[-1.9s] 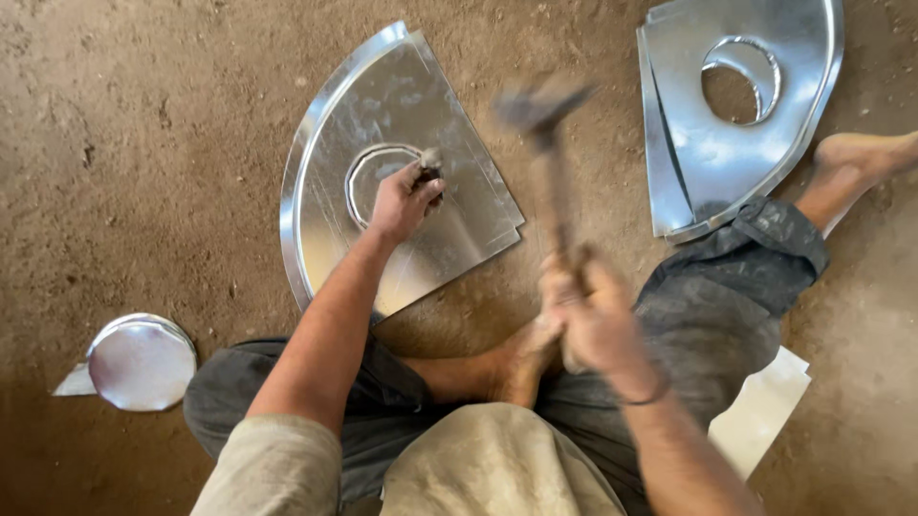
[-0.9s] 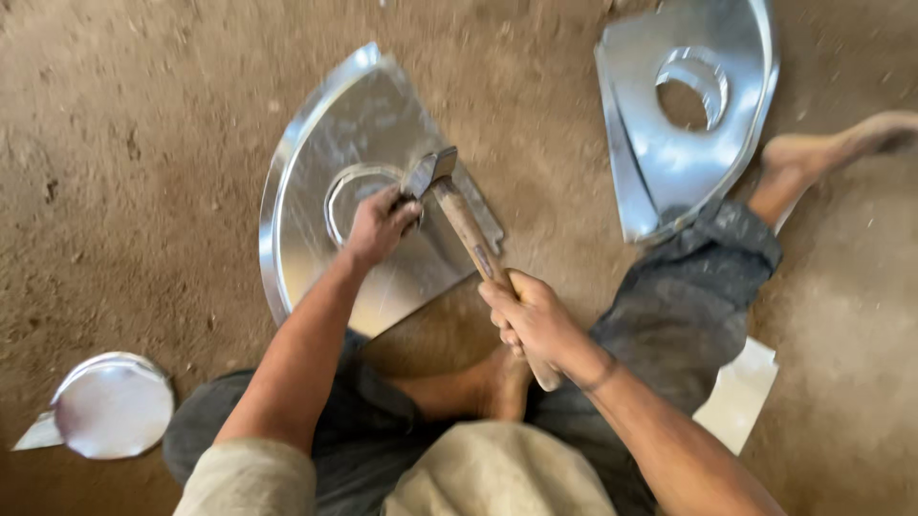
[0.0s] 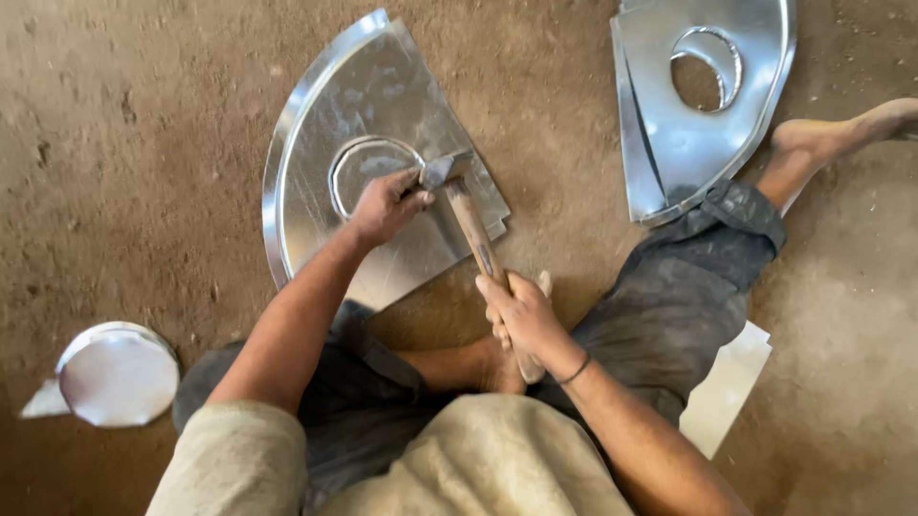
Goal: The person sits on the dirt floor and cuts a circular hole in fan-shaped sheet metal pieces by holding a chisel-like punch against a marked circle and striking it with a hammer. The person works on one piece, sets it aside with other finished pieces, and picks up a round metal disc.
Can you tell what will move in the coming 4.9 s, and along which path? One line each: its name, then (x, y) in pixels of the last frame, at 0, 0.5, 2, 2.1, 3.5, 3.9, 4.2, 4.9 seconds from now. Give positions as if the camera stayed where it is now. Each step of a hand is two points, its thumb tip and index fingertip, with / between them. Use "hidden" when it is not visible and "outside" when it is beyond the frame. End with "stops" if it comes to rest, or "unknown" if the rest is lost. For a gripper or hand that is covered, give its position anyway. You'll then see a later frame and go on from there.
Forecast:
wooden-handled hammer: (479, 244) (475, 249) (553, 331) (542, 313) (551, 324) (652, 328) (614, 255) (603, 259)
short steel chisel punch: (420, 186) (417, 190) (219, 190) (223, 195) (335, 266) (357, 254) (361, 246) (345, 165)
fan-shaped metal sheets with circular cut: (373, 175) (373, 175) (373, 175) (373, 175) (348, 162) (347, 169) stops
left hand: (430, 194)/(432, 174) (428, 199)/(428, 185) (260, 183)/(238, 183) (257, 188)/(234, 190) (321, 245)/(337, 245) (354, 251)/(356, 234) (356, 243)/(359, 226) (366, 167)/(361, 153)
right hand: (486, 275)/(490, 292) (480, 279)/(478, 294) (521, 310)/(528, 299) (500, 308)/(509, 293) (501, 309)/(506, 311) (581, 298)/(581, 297) (567, 229)/(569, 235) (530, 240)/(533, 240)

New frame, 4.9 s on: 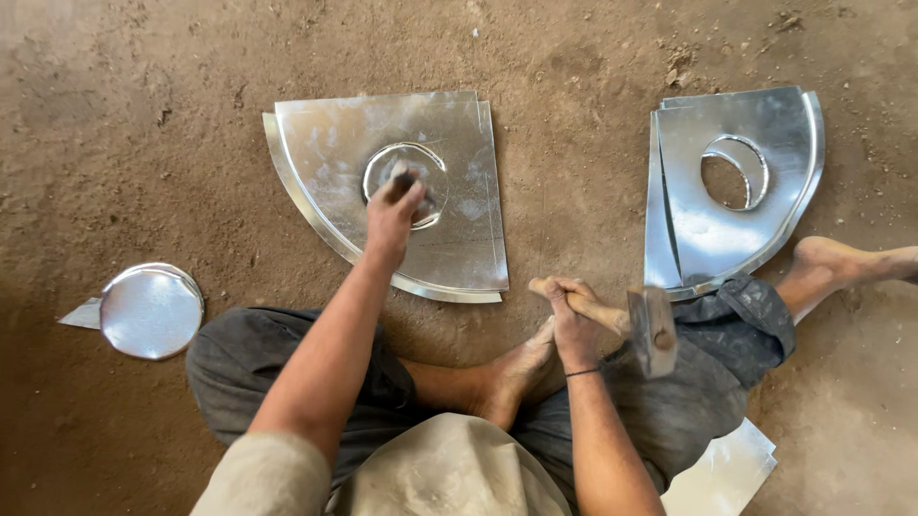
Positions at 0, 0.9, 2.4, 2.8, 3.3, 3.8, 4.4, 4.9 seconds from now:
wooden-handled hammer: (614, 318) (710, 150) (742, 103) (596, 123) (546, 137) (568, 143) (584, 136) (590, 150)
short steel chisel punch: (402, 183) (433, 153) (441, 166) (442, 168) (443, 174) (442, 178) (443, 182) (441, 187)
left hand: (419, 188)/(417, 178) (446, 170)/(440, 156) (447, 186)/(444, 174) (448, 182)/(447, 172) (449, 185)/(449, 177) (448, 190)/(450, 175) (450, 194)/(453, 184) (448, 198)/(450, 191)
right hand: (549, 285)/(551, 288) (667, 174)/(603, 190) (687, 176)/(636, 173) (601, 191)/(569, 209) (562, 205)/(544, 219) (577, 214)/(554, 231) (598, 212)/(564, 222) (604, 242)/(574, 251)

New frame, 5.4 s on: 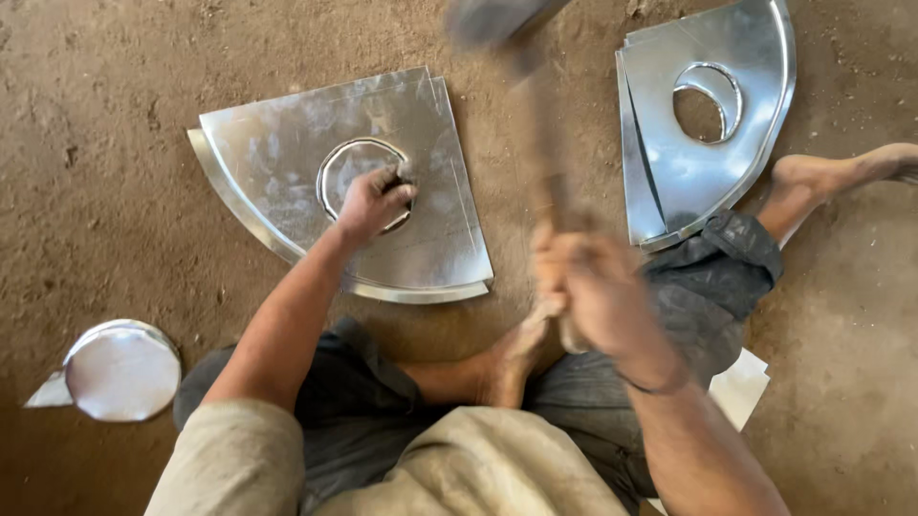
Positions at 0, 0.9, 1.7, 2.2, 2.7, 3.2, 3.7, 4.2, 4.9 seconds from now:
wooden-handled hammer: (545, 151) (785, 201) (448, 248) (650, 245) (539, 358) (516, 387) (511, 391) (495, 375) (508, 378)
short steel chisel punch: (400, 181) (405, 186) (402, 200) (410, 199) (405, 253) (397, 331) stops
fan-shaped metal sheets with circular cut: (360, 185) (360, 185) (360, 185) (360, 185) (360, 185) (358, 170) (541, 62) (638, 110) (638, 104)
round metal disc: hidden hidden hidden hidden (367, 183) (367, 183) (367, 183) (367, 183) (185, 222)
left hand: (411, 188)/(411, 181) (414, 206)/(406, 191) (413, 210)/(412, 195) (416, 219)/(420, 200) (395, 254)/(399, 242) (284, 212)/(297, 211) (565, 160)/(593, 161) (444, 210)/(418, 172) (124, 227)/(108, 224)
right hand: (565, 248)/(542, 265) (691, 249)/(640, 237) (466, 281)/(470, 289) (552, 283)/(530, 279) (524, 382)/(535, 388) (509, 392)/(525, 390) (502, 360)/(507, 370) (497, 359)/(505, 369) (636, 240)/(645, 236)

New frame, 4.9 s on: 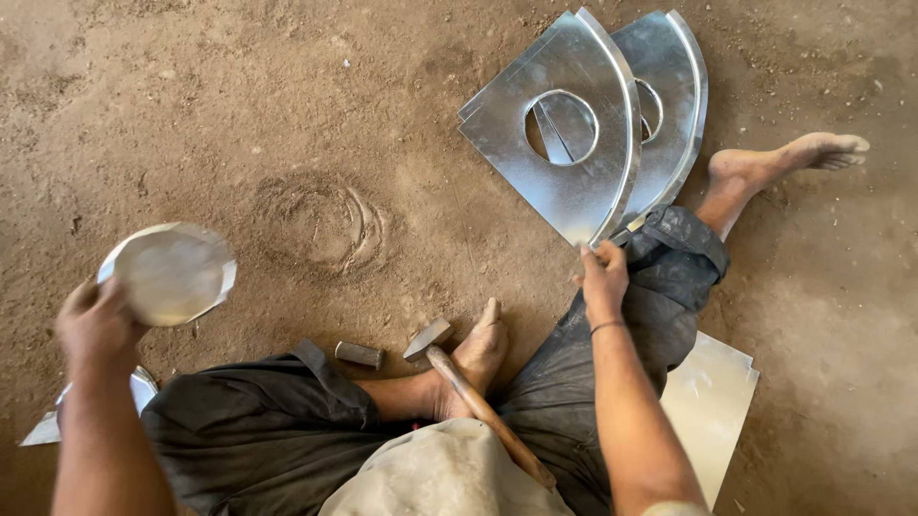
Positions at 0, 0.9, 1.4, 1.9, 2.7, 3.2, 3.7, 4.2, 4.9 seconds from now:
fan-shaped metal sheets with circular cut: (562, 129) (611, 96) (596, 118) stops
round metal disc: (168, 274) (99, 418) hidden hidden (98, 417) stops
plain fan-shaped metal sheets: (703, 411) (703, 411) (681, 424) (726, 437) (619, 282) (296, 217) (303, 226) (257, 137) (318, 228)
left hand: (115, 280)/(105, 282) (163, 346)/(92, 328) (243, 320)/(204, 295) (317, 304)/(294, 266) (426, 219)/(394, 174) (192, 186)/(192, 220) (205, 204)/(204, 230) (86, 135)/(65, 156) (318, 241)/(281, 207)
right hand: (585, 248)/(594, 245) (650, 185)/(639, 186) (706, 437)/(730, 462) (820, 458)/(812, 484) (883, 268)/(843, 290) (397, 125)/(422, 146) (382, 142)/(402, 164) outside/(416, 12) (373, 232)/(377, 193)

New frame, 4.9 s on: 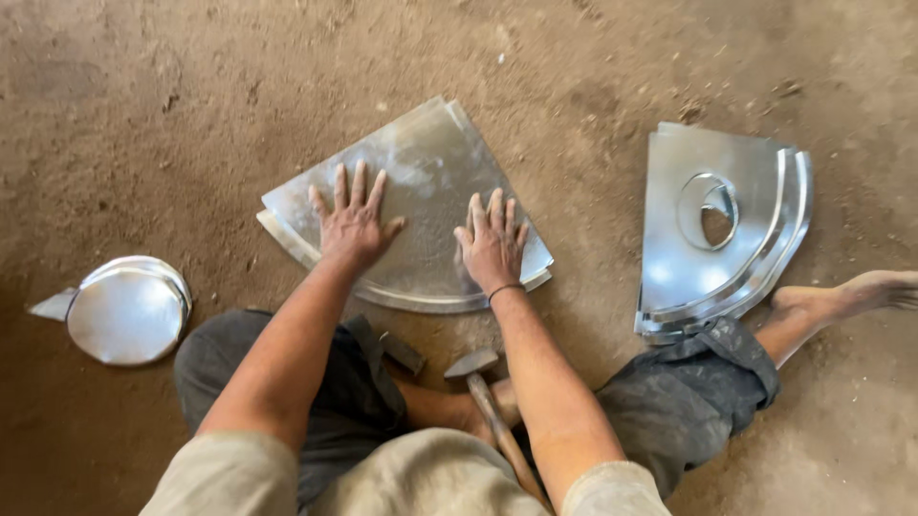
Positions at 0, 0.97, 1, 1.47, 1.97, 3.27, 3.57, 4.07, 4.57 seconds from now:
wooden-handled hammer: (498, 426) (531, 428) (540, 427) (671, 385) (718, 461) (502, 326) (526, 275) (521, 286) (512, 290)
short steel chisel punch: (402, 353) (414, 351) (414, 344) (426, 305) (396, 282) (406, 262) (440, 210) (441, 197) (442, 199)
left hand: (404, 222)/(382, 172) (414, 347)/(407, 331) (417, 346)/(407, 328) (425, 279)/(426, 288) (392, 247)/(407, 265) (411, 256)/(413, 242) (448, 208)/(448, 197) stops
right hand: (456, 233)/(476, 197) (501, 351)/(517, 327) (517, 350)/(531, 326) (649, 364)/(656, 366) (669, 400)/(677, 396) (451, 310)/(456, 320) (487, 312)/(493, 329) (499, 320)/(506, 325) (495, 323)/(501, 329)

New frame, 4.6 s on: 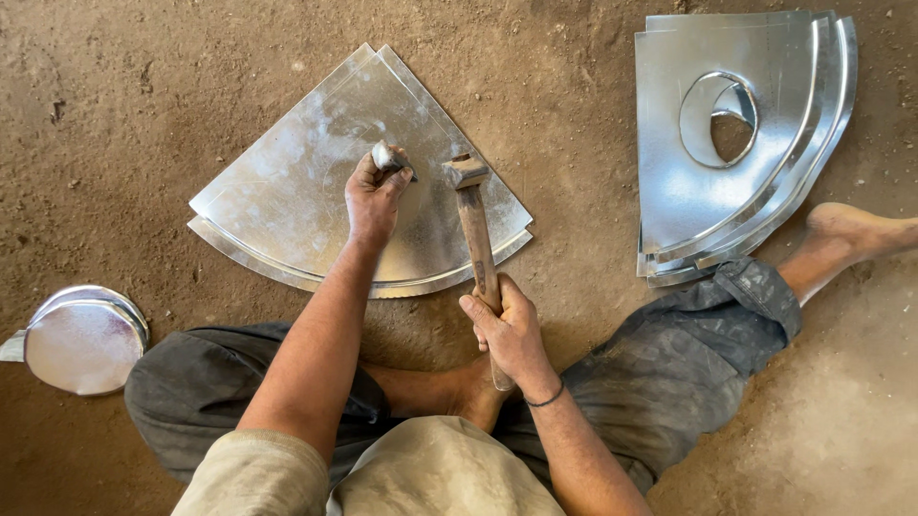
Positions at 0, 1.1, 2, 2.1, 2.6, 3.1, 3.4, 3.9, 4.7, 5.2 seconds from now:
wooden-handled hammer: (480, 258) (465, 243) (472, 233) (486, 205) (474, 236) (478, 239) (817, 170) (779, 212) (482, 259) (472, 267)
short steel chisel punch: (390, 162) (383, 151) (408, 162) (403, 152) (410, 170) (413, 169) (415, 170) (423, 176) (419, 181) (418, 189)
left hand: (408, 170)/(399, 150) (402, 159)/(399, 138) (421, 167)/(412, 140) (419, 163)/(412, 139) (426, 174)/(419, 145) (425, 178)/(424, 153) (425, 188)/(424, 159) (431, 195)/(432, 167) (429, 195)/(433, 178) (427, 202)/(430, 186)
right hand: (465, 299)/(475, 302) (486, 298)/(489, 307) (478, 258)/(480, 268) (502, 254)/(502, 269) (468, 250)/(475, 272) (474, 247)/(473, 261) (712, 272)/(651, 248) (658, 322)/(596, 306) (472, 289)/(477, 299) (469, 298)/(471, 311)

